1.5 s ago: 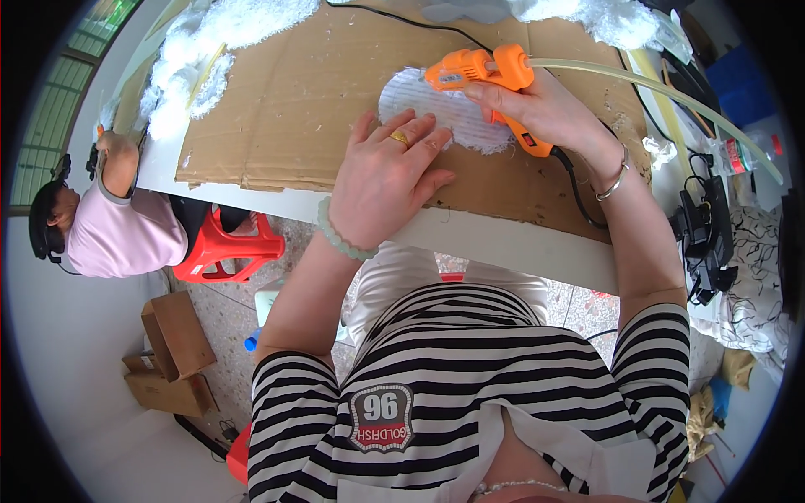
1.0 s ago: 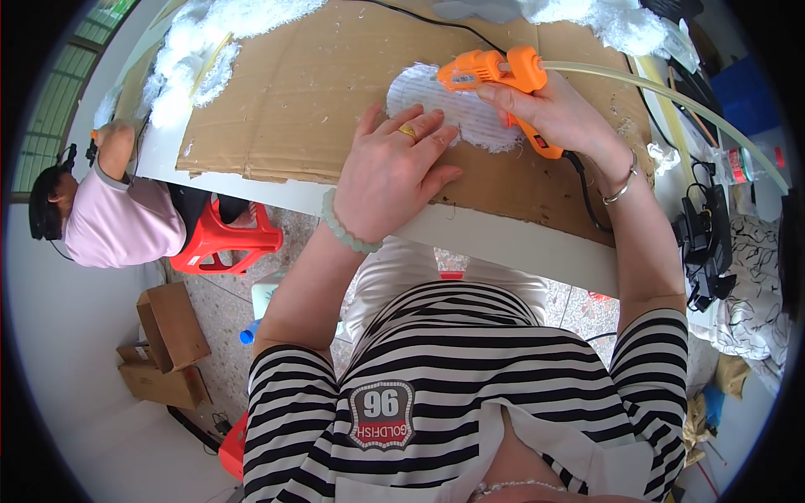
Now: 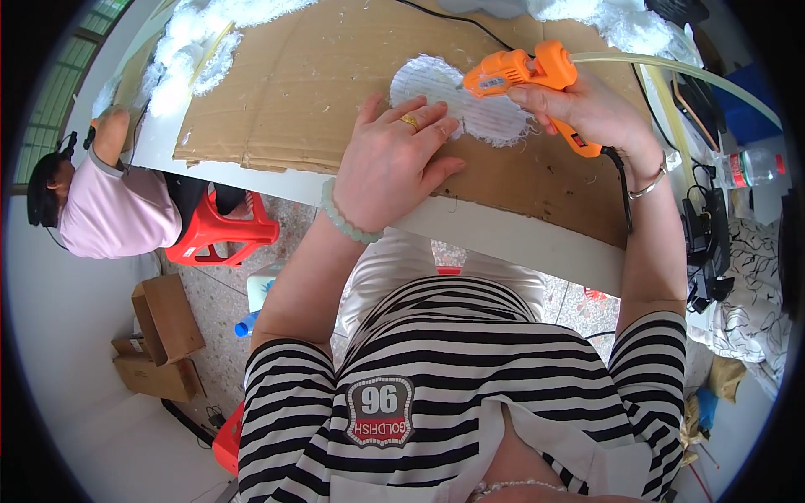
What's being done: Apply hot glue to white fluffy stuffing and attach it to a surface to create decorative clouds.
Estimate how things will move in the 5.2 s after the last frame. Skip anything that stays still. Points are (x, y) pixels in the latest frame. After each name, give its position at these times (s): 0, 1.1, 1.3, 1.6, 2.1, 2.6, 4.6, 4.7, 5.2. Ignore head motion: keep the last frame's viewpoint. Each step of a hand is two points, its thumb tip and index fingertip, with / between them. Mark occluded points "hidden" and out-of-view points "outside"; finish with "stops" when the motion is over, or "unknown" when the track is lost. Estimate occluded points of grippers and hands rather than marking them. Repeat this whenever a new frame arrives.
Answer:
orange hot glue gun: (533, 78) (560, 53) (587, 66) (574, 93) (544, 92) (545, 94) (579, 108) (579, 108) (588, 78)
right hand: (511, 91)/(532, 107) (549, 61)/(539, 59) (592, 75)/(550, 45) (560, 105)/(545, 101) (522, 115)/(523, 101) (524, 118)/(528, 104) (561, 127)/(564, 120) (559, 126)/(563, 119) (572, 74)/(554, 79)

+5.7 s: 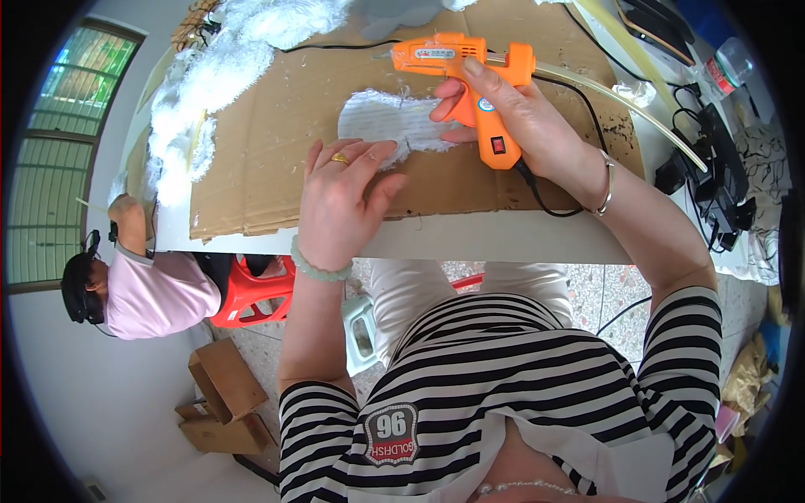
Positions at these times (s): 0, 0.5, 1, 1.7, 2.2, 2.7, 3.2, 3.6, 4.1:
orange hot glue gun: (478, 78) (484, 76) (484, 77) (480, 77) (481, 75) (484, 68) (496, 65) (489, 62) (502, 56)
white fluffy fabric cutout: (402, 123) (402, 123) (401, 132) (412, 124) (414, 125) (413, 128) (429, 122) (421, 123) (428, 127)
left hand: (391, 175)/(388, 150) (365, 81)/(372, 76) (362, 105)/(372, 104) (400, 125)/(391, 93) (410, 137)/(400, 113) (391, 109)/(398, 107) (440, 118)/(430, 100) (421, 133)/(414, 119) (404, 101)/(418, 83)
right hand: (465, 56)/(437, 73) (477, 56)/(448, 78) (476, 59)/(446, 75) (469, 59)/(443, 75) (468, 58)/(444, 73) (476, 50)/(453, 61) (496, 52)/(469, 67) (490, 44)/(458, 60) (494, 38)/(469, 50)

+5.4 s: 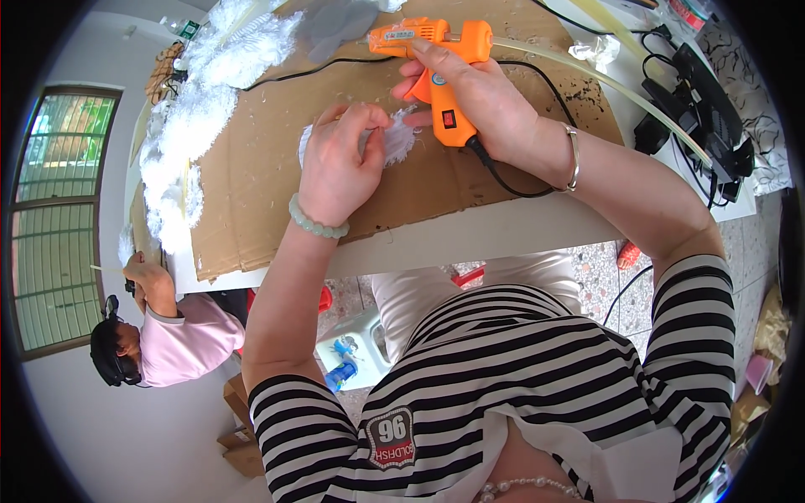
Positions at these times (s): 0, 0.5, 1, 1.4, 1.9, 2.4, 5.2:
orange hot glue gun: (435, 58) (436, 51) (419, 54) (360, 114) (364, 103) (364, 104) (354, 118)
white fluffy fabric cutout: (387, 138) (377, 144) (357, 149) (357, 149) (362, 143) (362, 144) (355, 150)
left hand: (376, 132)/(378, 124) (374, 151)/(367, 129) (272, 173)/(269, 166) (302, 167)/(293, 162) (313, 141)/(310, 140) (313, 140)/(313, 142) (303, 144)/(302, 143)
right hand: (417, 43)/(404, 64) (415, 36)/(398, 52) (407, 38)/(389, 72) (339, 140)/(355, 132) (345, 130)/(363, 115) (346, 130)/(362, 116) (342, 148)/(373, 138)

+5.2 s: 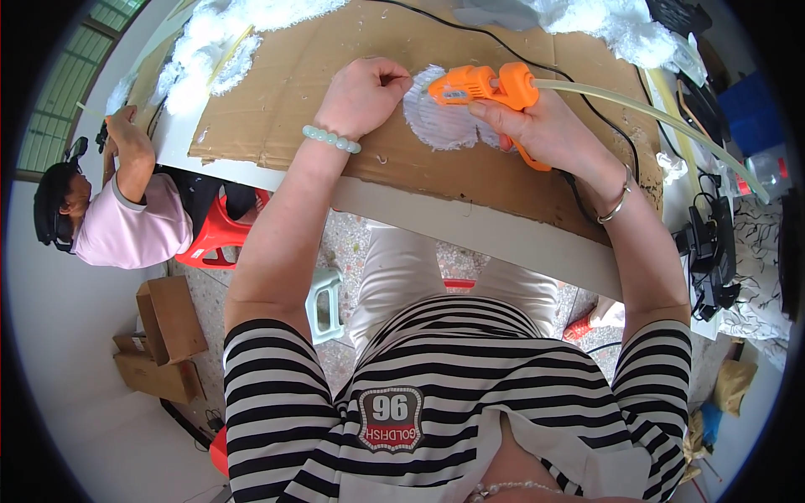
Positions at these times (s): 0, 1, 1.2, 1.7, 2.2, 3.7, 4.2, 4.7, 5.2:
orange hot glue gun: (493, 92) (530, 74) (533, 76) (527, 79) (526, 81) (519, 83) (517, 83) (532, 73) (521, 115)
left hand: (405, 81)/(400, 79) (422, 97)/(425, 94) (405, 81)/(416, 73) (400, 83)/(430, 84) (402, 98)/(430, 94) (389, 107)/(419, 92) (378, 116)/(406, 100) (393, 124)/(395, 104) (396, 115)/(395, 114)
right hand: (472, 109)/(489, 119) (534, 51)/(499, 77) (532, 53)/(501, 81) (527, 55)/(495, 85) (523, 59)/(494, 89) (513, 61)/(488, 92) (508, 61)/(484, 93) (524, 52)/(490, 71) (505, 127)/(496, 128)

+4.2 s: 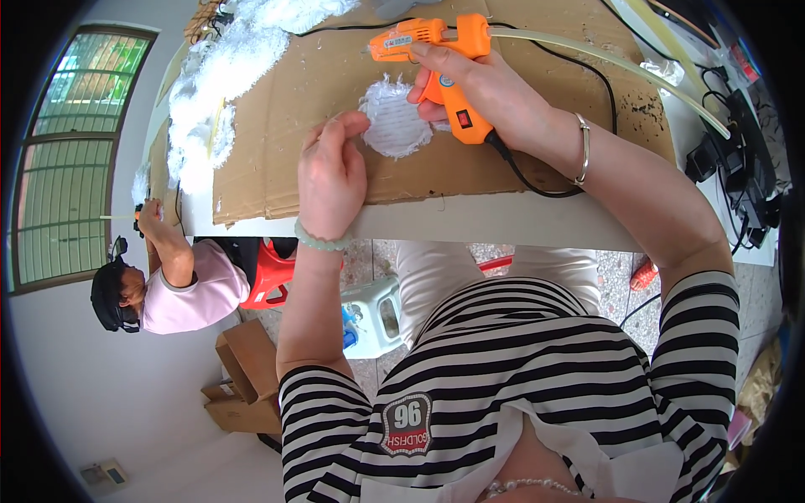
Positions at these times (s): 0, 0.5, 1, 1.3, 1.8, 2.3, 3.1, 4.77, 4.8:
orange hot glue gun: (441, 59) (441, 45) (451, 91) (442, 96) (437, 96) (444, 101) (486, 65) (477, 102) (477, 102)
left hand: (341, 144)/(357, 120) (358, 144)/(352, 127) (359, 134)/(358, 134) (363, 134)/(362, 134) (366, 134)/(363, 133) (364, 132)/(363, 130) (373, 127)/(372, 122) (388, 154)/(376, 137) (387, 153)/(375, 135)
right hand: (417, 44)/(419, 83) (415, 31)/(406, 63) (433, 114)/(441, 113) (422, 124)/(437, 122) (419, 121)/(448, 124) (428, 129)/(454, 128) (462, 52)/(465, 87) (459, 120)/(469, 122) (458, 123)/(467, 123)

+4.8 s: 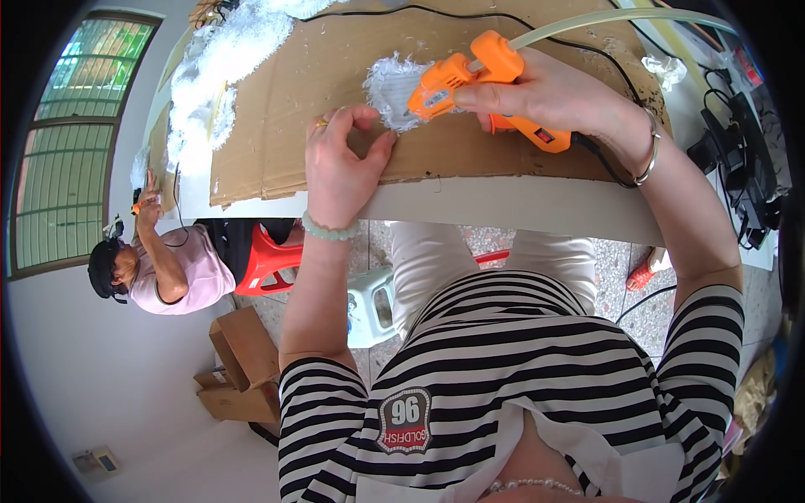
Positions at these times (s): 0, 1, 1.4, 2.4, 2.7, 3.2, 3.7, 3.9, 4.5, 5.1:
orange hot glue gun: (475, 83) (476, 83) (491, 71) (493, 66) (489, 56) (485, 80) (496, 30) (506, 31) (496, 37) (504, 36)
white fluffy fabric cutout: (405, 92) (408, 87) (412, 88) (412, 83) (407, 72) (407, 86) (426, 75) (421, 80) stops
left hand: (383, 135)/(372, 116) (391, 120)/(390, 101) (379, 118)/(385, 101) (406, 122)/(408, 117) (407, 121)/(404, 107) (419, 126)/(419, 121) (395, 90)/(393, 80) (365, 75)/(362, 68) (438, 154)/(423, 125) (343, 110)/(334, 95)
right hand: (455, 102)/(465, 105) (459, 110)/(485, 112) (474, 92)/(495, 98) (475, 89)/(500, 94) (470, 84)/(477, 81) (470, 107)/(486, 106) (475, 49)/(484, 58) (475, 18)/(478, 42) (478, 9)/(459, 52) (488, 11)/(471, 59)

